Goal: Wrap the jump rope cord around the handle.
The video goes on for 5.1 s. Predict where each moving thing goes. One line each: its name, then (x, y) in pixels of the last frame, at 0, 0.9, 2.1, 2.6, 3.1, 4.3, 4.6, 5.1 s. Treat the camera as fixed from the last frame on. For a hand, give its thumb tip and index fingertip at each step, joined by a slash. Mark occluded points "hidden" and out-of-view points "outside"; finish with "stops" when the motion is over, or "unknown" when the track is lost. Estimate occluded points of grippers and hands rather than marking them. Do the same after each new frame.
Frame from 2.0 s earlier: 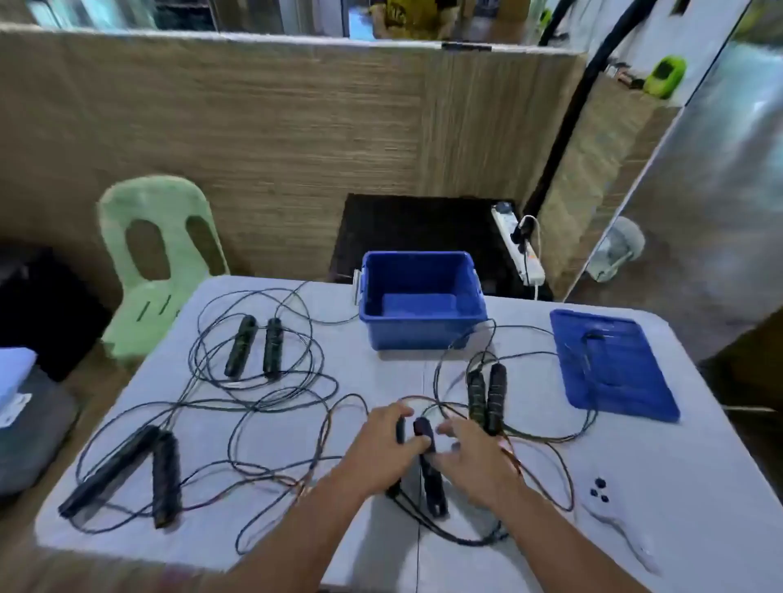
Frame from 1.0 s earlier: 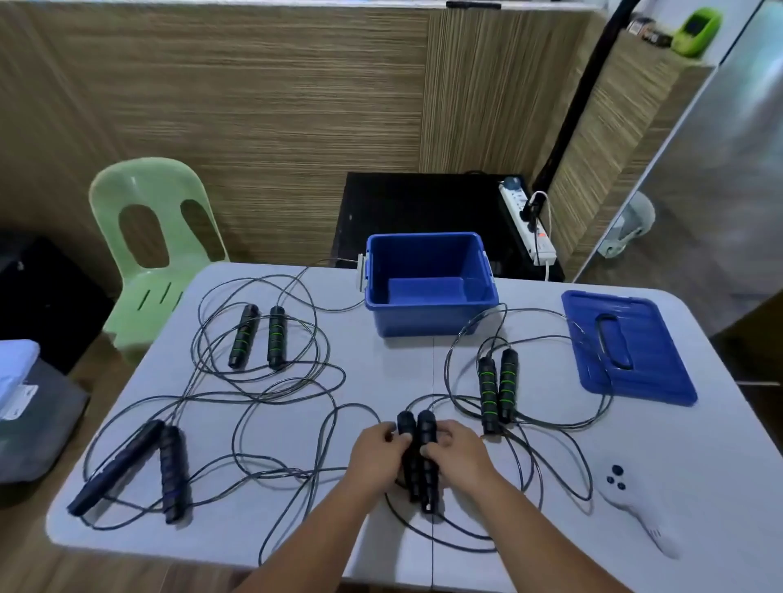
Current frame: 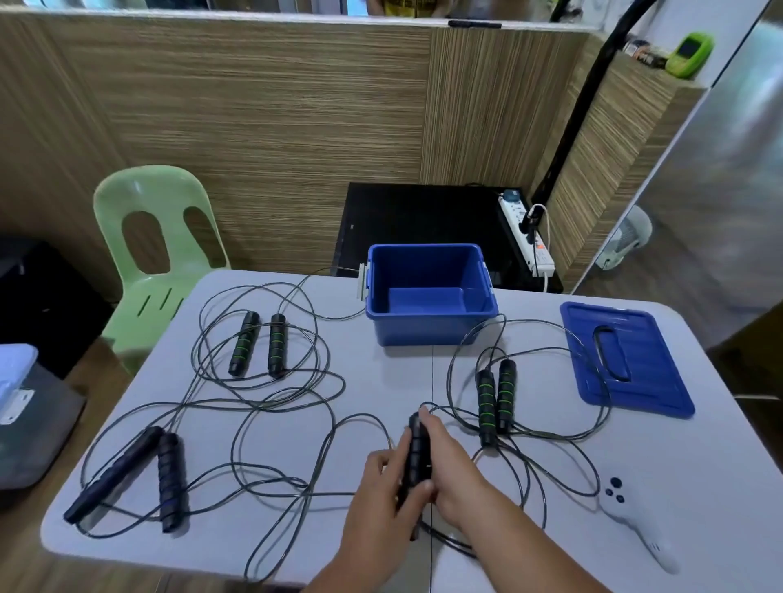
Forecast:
jump rope with black foam handles: (417, 462) (408, 456) (578, 422) (576, 418) (551, 419) (567, 414) (564, 415) (529, 428)
left hand: (431, 478)/(411, 422) (387, 405)/(408, 430) (478, 417)/(476, 471) (469, 438)/(483, 487) (479, 440)/(478, 488) (506, 425)/(512, 454) (501, 442)/(499, 486) (464, 435)/(470, 443)
right hand: (416, 410)/(400, 439) (399, 488)/(411, 448) (582, 375)/(570, 367) (634, 371)/(599, 332) (619, 362)/(576, 341) (586, 349)/(574, 373) (609, 345)/(583, 362) (584, 357)/(561, 377)

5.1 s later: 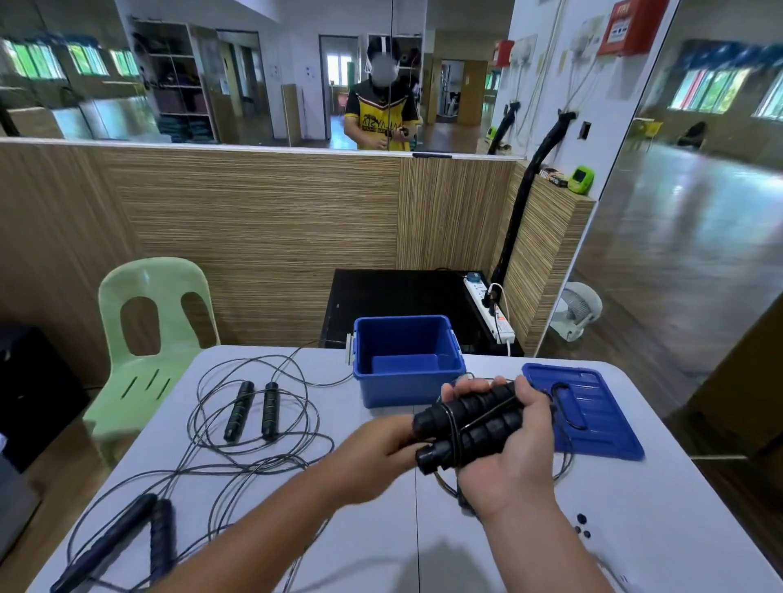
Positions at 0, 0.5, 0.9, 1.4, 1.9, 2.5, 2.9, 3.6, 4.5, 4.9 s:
jump rope with black foam handles: (477, 427) (465, 452) (464, 447) (472, 420) (490, 400) (478, 394) (463, 394) (447, 389) (445, 395) (457, 436)
left hand: (436, 446)/(440, 453) (425, 432)/(410, 441) (420, 404)/(418, 423) (440, 397)/(426, 420) (463, 426)/(468, 449) (460, 421)/(446, 463) (451, 427)/(418, 335) (431, 415)/(433, 365) (392, 360)/(405, 388) (408, 378)/(409, 408)
right hand: (508, 373)/(493, 384) (471, 404)/(459, 418) (468, 402)/(458, 417) (467, 391)/(465, 396) (511, 364)/(495, 380) (522, 354)/(485, 361) (519, 359)/(458, 358) (419, 432)/(396, 419) (401, 440)/(415, 491) (437, 385)/(453, 393)

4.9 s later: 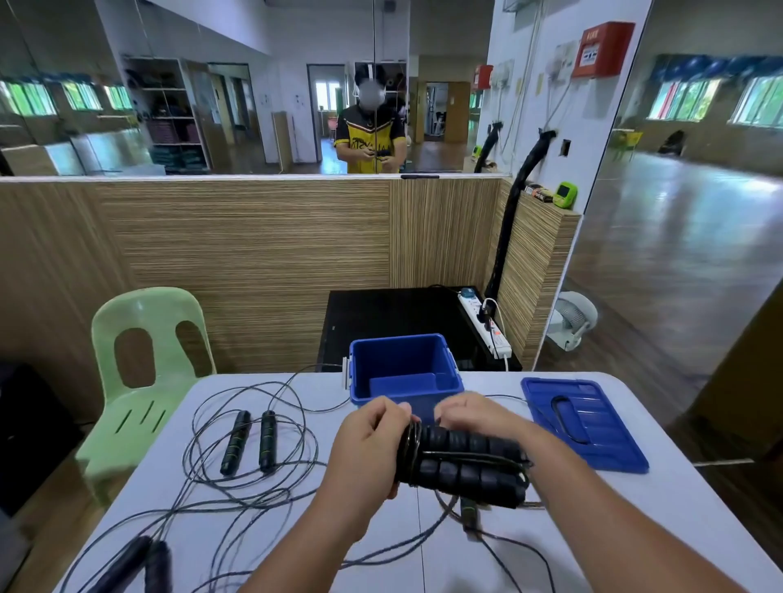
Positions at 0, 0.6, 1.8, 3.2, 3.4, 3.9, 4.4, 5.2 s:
jump rope with black foam handles: (455, 462) (440, 469) (408, 420) (421, 462) (401, 451) (404, 437) (408, 444) (404, 462)
left hand: (403, 406)/(405, 436) (399, 414)/(389, 443) (363, 388)/(362, 416) (377, 411)/(368, 440) (360, 411)/(355, 438) (358, 406)/(359, 433) (355, 411)/(360, 437) (357, 415)/(350, 442)
right hand: (433, 410)/(449, 418) (423, 377)/(449, 383) (386, 465)/(381, 504) (385, 383)/(427, 397) (396, 395)/(405, 424) (384, 476)/(381, 521) (386, 486)/(398, 504) (393, 398)/(419, 407)

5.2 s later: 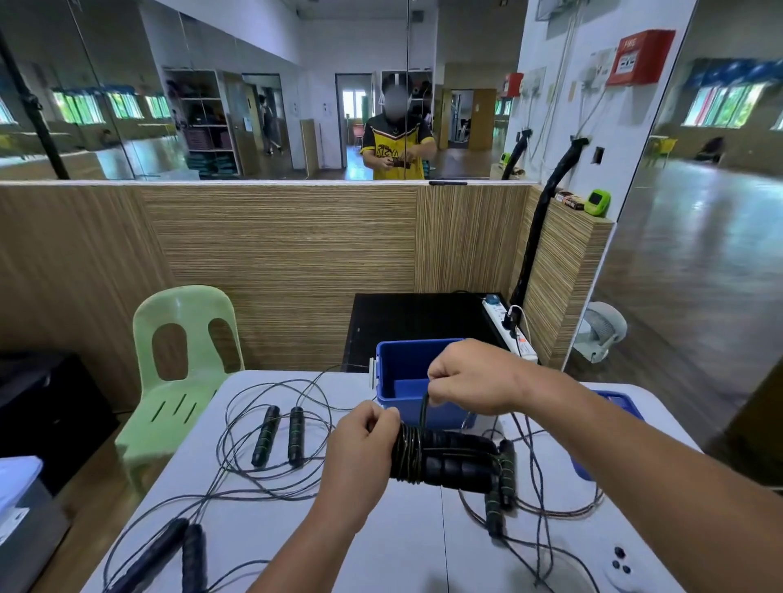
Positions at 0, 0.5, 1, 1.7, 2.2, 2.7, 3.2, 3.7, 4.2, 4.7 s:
jump rope with black foam handles: (438, 459) (415, 432) (424, 430) (436, 458) (429, 458) (417, 446) (417, 438) (423, 433) (427, 443) (433, 449)
left hand: (392, 411)/(386, 436) (376, 396)/(374, 423) (374, 396)/(374, 424) (390, 416)/(387, 432) (389, 414)/(381, 432) (377, 411)/(371, 429) (369, 409)/(365, 430) (375, 409)/(372, 425) (386, 406)/(381, 425) (387, 409)/(386, 433)
right hand: (427, 396)/(454, 405) (427, 442)/(430, 466) (421, 494)/(414, 531) (443, 431)/(452, 440) (441, 396)/(463, 409) (437, 434)/(435, 463) (422, 479)/(417, 509) (421, 482)/(438, 521) (463, 437)/(469, 439) (439, 402)/(437, 433)

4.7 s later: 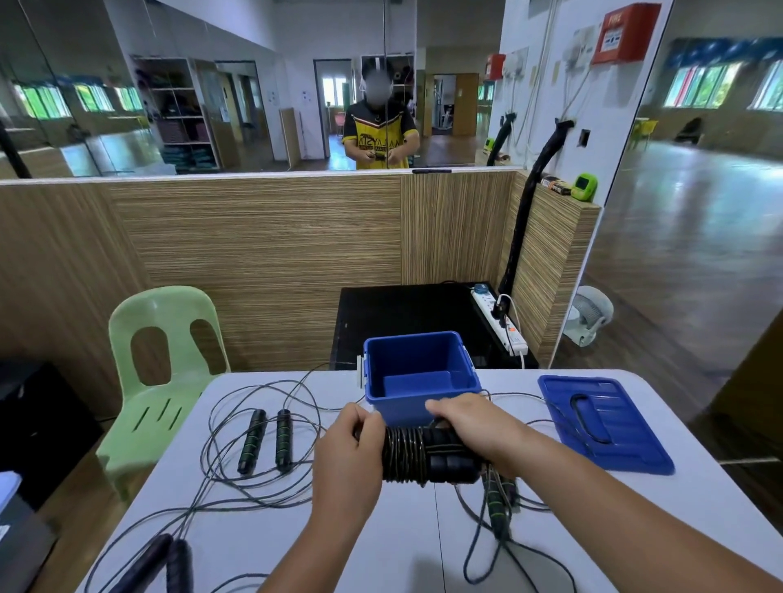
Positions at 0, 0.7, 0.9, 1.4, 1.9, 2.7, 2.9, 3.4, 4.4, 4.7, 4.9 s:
jump rope with black foam handles: (423, 455) (431, 454) (431, 452) (431, 458) (420, 437) (435, 420) (452, 426) (481, 459) (457, 449) (451, 445) (447, 442)
left hand: (374, 415)/(373, 442) (428, 496)/(459, 429) (426, 487)/(457, 429) (431, 490)/(456, 435) (422, 465)/(441, 417) (444, 443)/(451, 383) (462, 456)/(473, 393) (481, 501)/(504, 431) (472, 487)/(477, 444) (461, 482)/(464, 438) (458, 479)/(462, 432)
right hand: (428, 404)/(427, 436) (430, 383)/(431, 423) (432, 392)/(434, 416) (433, 408)/(452, 426) (438, 410)/(442, 432) (453, 502)/(457, 525) (467, 475)/(468, 504) (455, 427)/(461, 426) (469, 400)/(485, 420) (472, 400)/(464, 420) (475, 395)/(451, 398)

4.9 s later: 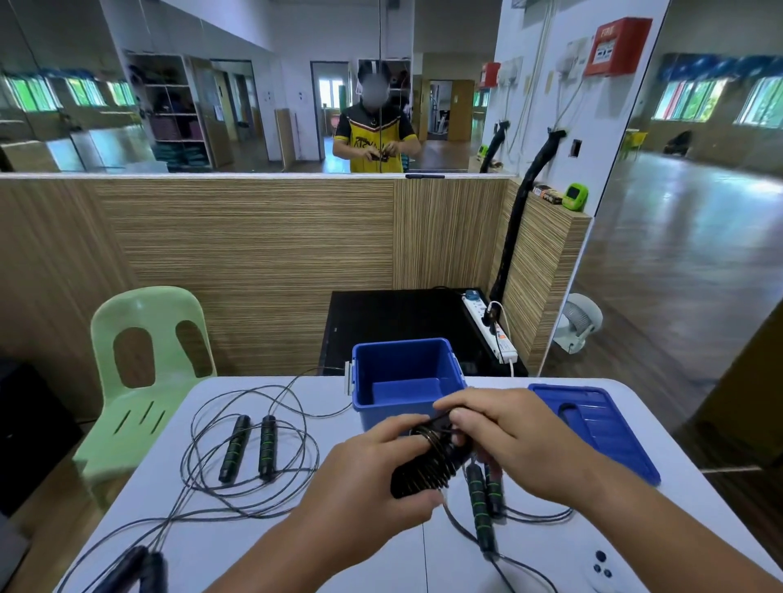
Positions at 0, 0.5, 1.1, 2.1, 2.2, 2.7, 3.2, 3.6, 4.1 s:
jump rope with black foam handles: (431, 457) (425, 453) (422, 460) (422, 466) (421, 466) (426, 472) (423, 476) (430, 476) (438, 481)
left hand: (442, 496)/(447, 446) (441, 490)/(439, 441) (440, 491)/(438, 441) (441, 501)/(420, 457) (440, 502)/(416, 461) (440, 498)/(422, 471) (437, 501)/(409, 497) (448, 491)/(426, 476) (445, 506)/(436, 484)
right hand: (460, 409)/(437, 412) (465, 428)/(444, 424) (452, 440)/(455, 446) (452, 455)/(454, 457) (442, 462)/(447, 457) (436, 454)/(448, 470) (437, 468)/(445, 478) (448, 455)/(449, 476) (456, 462)/(470, 485)

